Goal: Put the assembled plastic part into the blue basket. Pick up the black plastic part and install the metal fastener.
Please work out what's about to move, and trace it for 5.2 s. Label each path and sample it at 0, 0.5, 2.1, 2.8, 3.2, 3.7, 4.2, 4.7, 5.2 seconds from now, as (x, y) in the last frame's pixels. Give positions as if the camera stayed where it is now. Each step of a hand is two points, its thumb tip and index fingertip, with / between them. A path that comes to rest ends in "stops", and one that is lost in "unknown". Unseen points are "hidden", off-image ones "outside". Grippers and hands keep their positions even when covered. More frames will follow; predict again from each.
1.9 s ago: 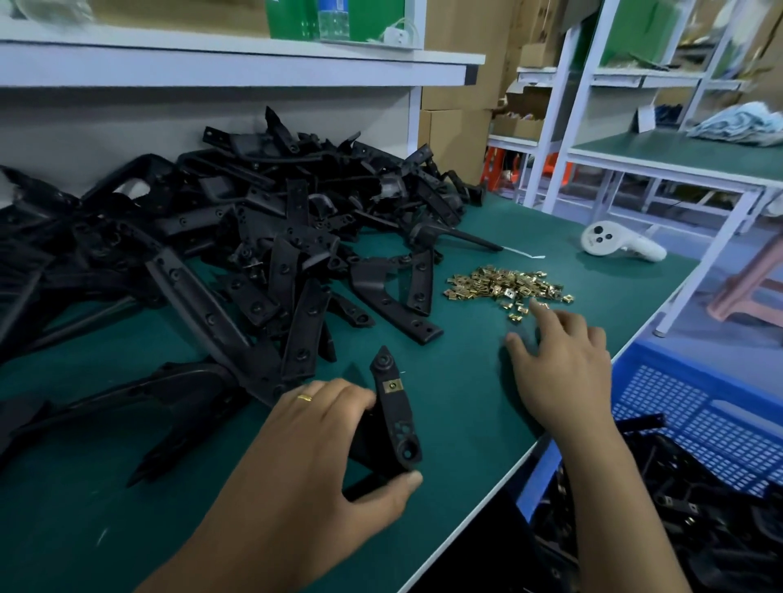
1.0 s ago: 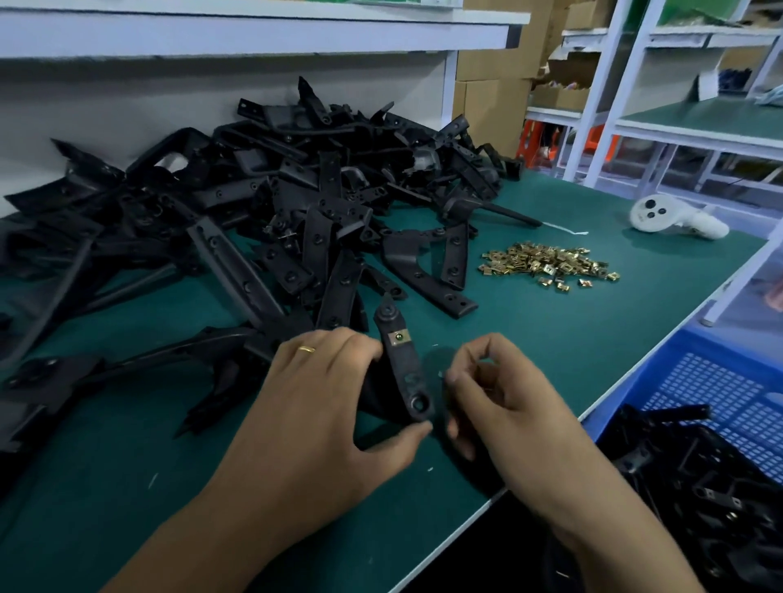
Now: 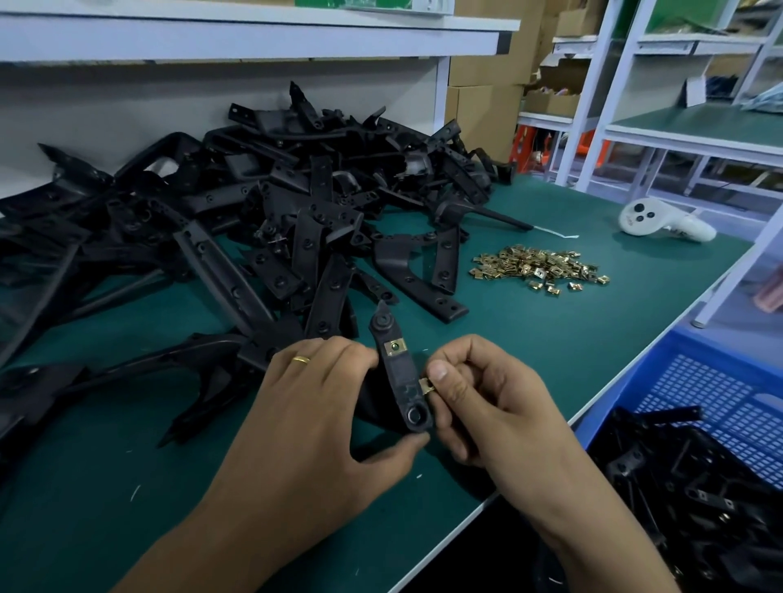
black plastic bracket: (399, 370) (410, 377) (426, 396) (539, 352) hidden hidden hidden hidden hidden
black plastic bracket: (329, 297) (329, 297) (329, 297) (329, 297) (329, 297) (398, 326) (502, 332) (454, 336) (438, 402)
brass clip fastener: (426, 386) (436, 400) (415, 420) hidden hidden hidden hidden hidden hidden
left hand: (422, 438)/(385, 378) (437, 450)/(404, 387) (427, 443)/(446, 347) (388, 376)/(393, 317) (358, 369)/(347, 317) (349, 406)/(383, 401) (382, 429)/(389, 465) (348, 412)/(390, 370) (412, 434)/(401, 372)
right hand: (434, 365)/(435, 386) (441, 378)/(438, 394) (440, 356)/(443, 382) (607, 317)/(597, 331) (598, 330)/(587, 333) (452, 351)/(456, 358) (481, 335)/(486, 386) (438, 350)/(449, 371) (555, 305)/(541, 300)

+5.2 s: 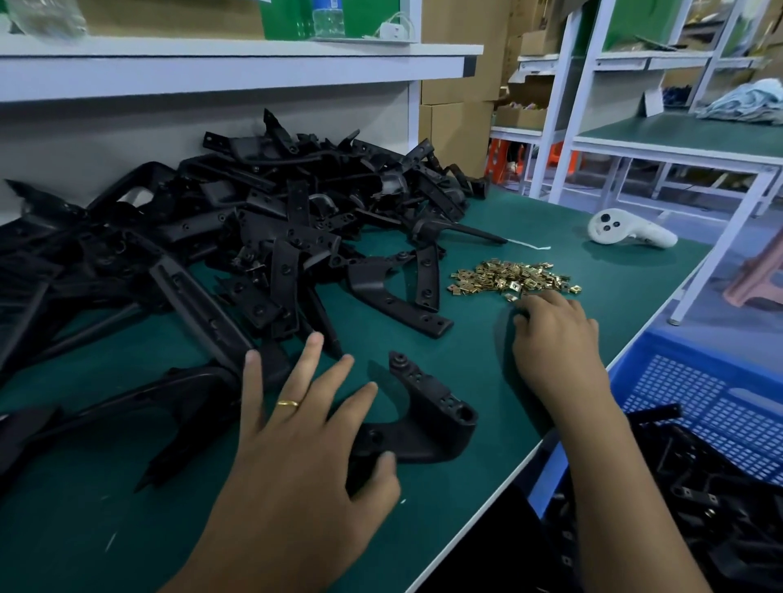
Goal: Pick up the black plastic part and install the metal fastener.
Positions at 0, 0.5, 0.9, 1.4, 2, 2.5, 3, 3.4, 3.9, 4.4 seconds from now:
black plastic bracket: (418, 424) (429, 415) (393, 401) (388, 403) (398, 405) (396, 403) (389, 399) (395, 404) (394, 404) (388, 401)
brass clip fastener: hidden hidden hidden hidden (410, 373) (408, 380) (411, 372) (409, 382) (409, 376) (394, 376)
left hand: (394, 459)/(383, 395) (443, 485)/(415, 406) (431, 477)/(395, 367) (420, 472)/(400, 394) (408, 479)/(383, 380) (405, 476)/(380, 376) (404, 474)/(379, 380) (410, 479)/(387, 378) (410, 478)/(386, 383) (405, 478)/(383, 384)
right hand: (530, 318)/(517, 313) (446, 387)/(438, 383) (406, 368)/(419, 365) (432, 350)/(428, 364) (416, 350)/(414, 384) (408, 352)/(422, 401) (413, 348)/(427, 396) (405, 353)/(421, 398) (412, 349)/(433, 403) (401, 354)/(411, 403)

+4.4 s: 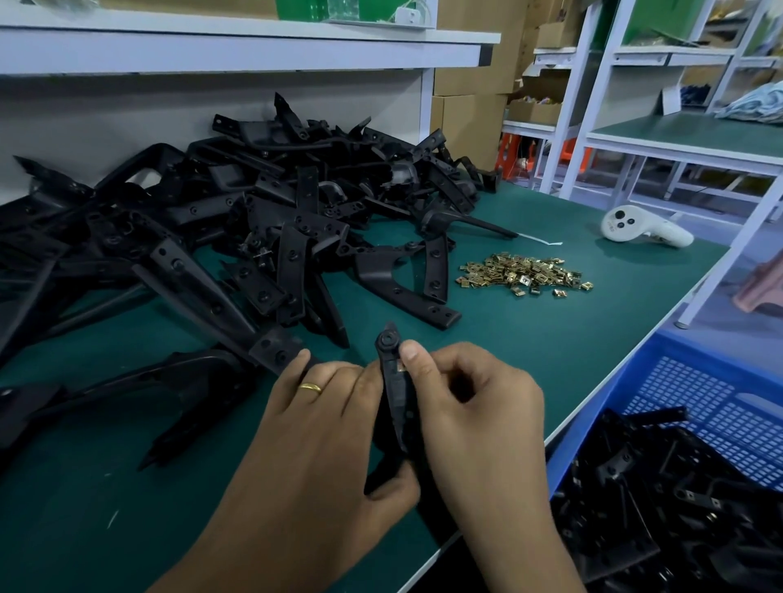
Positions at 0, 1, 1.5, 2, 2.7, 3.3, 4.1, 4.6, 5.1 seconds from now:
black plastic bracket: (395, 389) (399, 398) (397, 395) (393, 396) (383, 374) (383, 375) (364, 369) (371, 369) (417, 363)
brass clip fastener: (401, 364) (398, 372) (395, 369) (392, 368) (377, 349) (377, 350) (360, 348) (363, 346) (443, 318)
brass clip fastener: hidden hidden hidden hidden (408, 376) (411, 392) (379, 392) (386, 386) (466, 354)
left hand: (409, 468)/(389, 373) (417, 468)/(372, 396) (419, 469)/(380, 397) (420, 461)/(387, 391) (411, 440)/(373, 371) (407, 443)/(369, 367) (376, 432)/(334, 373) (385, 423)/(337, 377) (291, 350)/(277, 323)
right hand: (410, 342)/(418, 393) (534, 302)/(527, 306) (442, 398)/(432, 389) (458, 408)/(450, 393) (421, 381)/(417, 387) (420, 379)/(420, 407) (391, 371)/(414, 420) (405, 378)/(391, 403) (485, 333)/(481, 379)

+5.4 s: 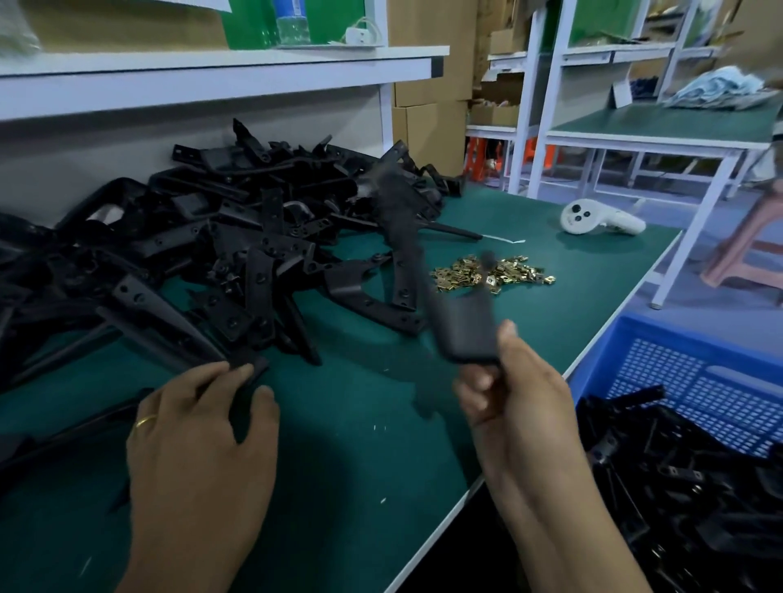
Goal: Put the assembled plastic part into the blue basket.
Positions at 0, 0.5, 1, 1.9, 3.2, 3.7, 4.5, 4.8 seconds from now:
black plastic bracket: (297, 328) (297, 328) (297, 328) (297, 328) (288, 357) (297, 365) (324, 370) (326, 368)
black plastic bracket: hidden hidden (252, 291) (252, 291) (252, 291) (252, 291) (323, 314) (354, 342)
left hand: (263, 387)/(253, 372) (279, 395)/(266, 389) (290, 404)/(280, 382) (293, 403)/(288, 384) (265, 374)/(261, 340) (288, 386)/(263, 350) (287, 459)/(294, 421) (268, 457)/(287, 400)
right hand: (500, 328)/(490, 347) (448, 357)/(421, 356) (466, 306)/(475, 280) (427, 344)/(416, 333) (306, 444)/(266, 429) (387, 384)/(389, 357) (398, 378)/(402, 379) (402, 361)/(408, 365)

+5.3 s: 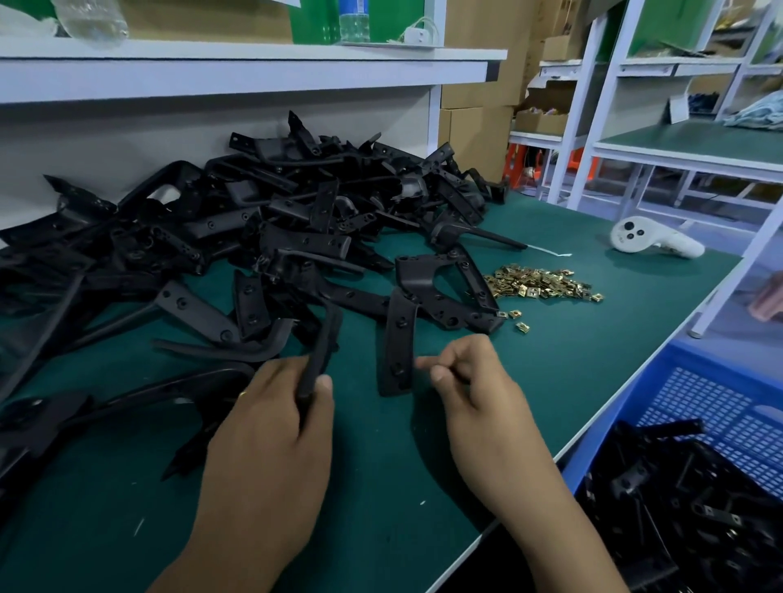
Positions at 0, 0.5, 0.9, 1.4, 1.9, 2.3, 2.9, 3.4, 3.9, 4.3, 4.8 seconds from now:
black plastic bracket: (322, 348) (452, 367) (409, 364) (401, 384) (409, 382) (413, 398) (421, 424) (347, 343) (379, 353) (377, 357) (380, 362)
brass clip fastener: hidden hidden hidden (435, 351) (431, 352) (437, 360) (436, 385) (342, 304) (380, 325) stops
brass clip fastener: hidden hidden hidden hidden hidden hidden hidden (406, 378) (437, 343) (394, 363) (389, 377)
left hand: (326, 370)/(343, 361) (400, 457)/(387, 427) (396, 425)/(382, 331) (369, 409)/(378, 328) (370, 414)/(388, 334) (376, 427)/(397, 349) (377, 437)/(424, 378) (336, 383)/(329, 309) (349, 397)/(348, 317) (335, 393)/(336, 313) (338, 393)/(341, 313)
right hand: (439, 364)/(445, 369) (481, 337)/(479, 342) (451, 354)/(447, 353) (446, 359)/(439, 349) (446, 361)/(432, 356) (455, 368)/(428, 361) (448, 383)/(419, 362) (408, 378)/(402, 364) (436, 355)/(426, 339) (407, 359)/(403, 362) (405, 372)/(401, 376)

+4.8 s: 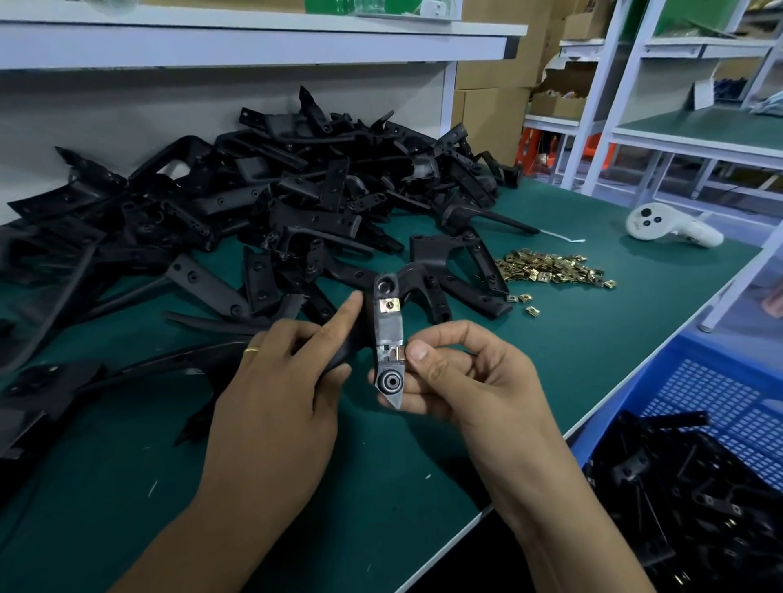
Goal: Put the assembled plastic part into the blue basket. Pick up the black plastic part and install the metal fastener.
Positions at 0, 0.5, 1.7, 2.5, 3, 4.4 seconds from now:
black plastic bracket: (389, 339) (390, 344) outside hidden hidden hidden
black plastic bracket: (242, 326) (242, 326) (242, 326) (329, 330) (431, 379) (417, 384)
brass clip fastener: hidden hidden hidden (488, 349) (479, 366) (472, 328)
left hand: (346, 368)/(351, 288) (349, 377)/(362, 297) (310, 327)/(315, 305) (346, 382)/(338, 375) (456, 456)/(424, 370) (445, 460)/(411, 383)
right hand: (414, 348)/(410, 353) (413, 354)/(411, 359) (639, 301)/(609, 279) (495, 359)/(491, 346) (482, 378)/(467, 361) (481, 337)/(474, 320)

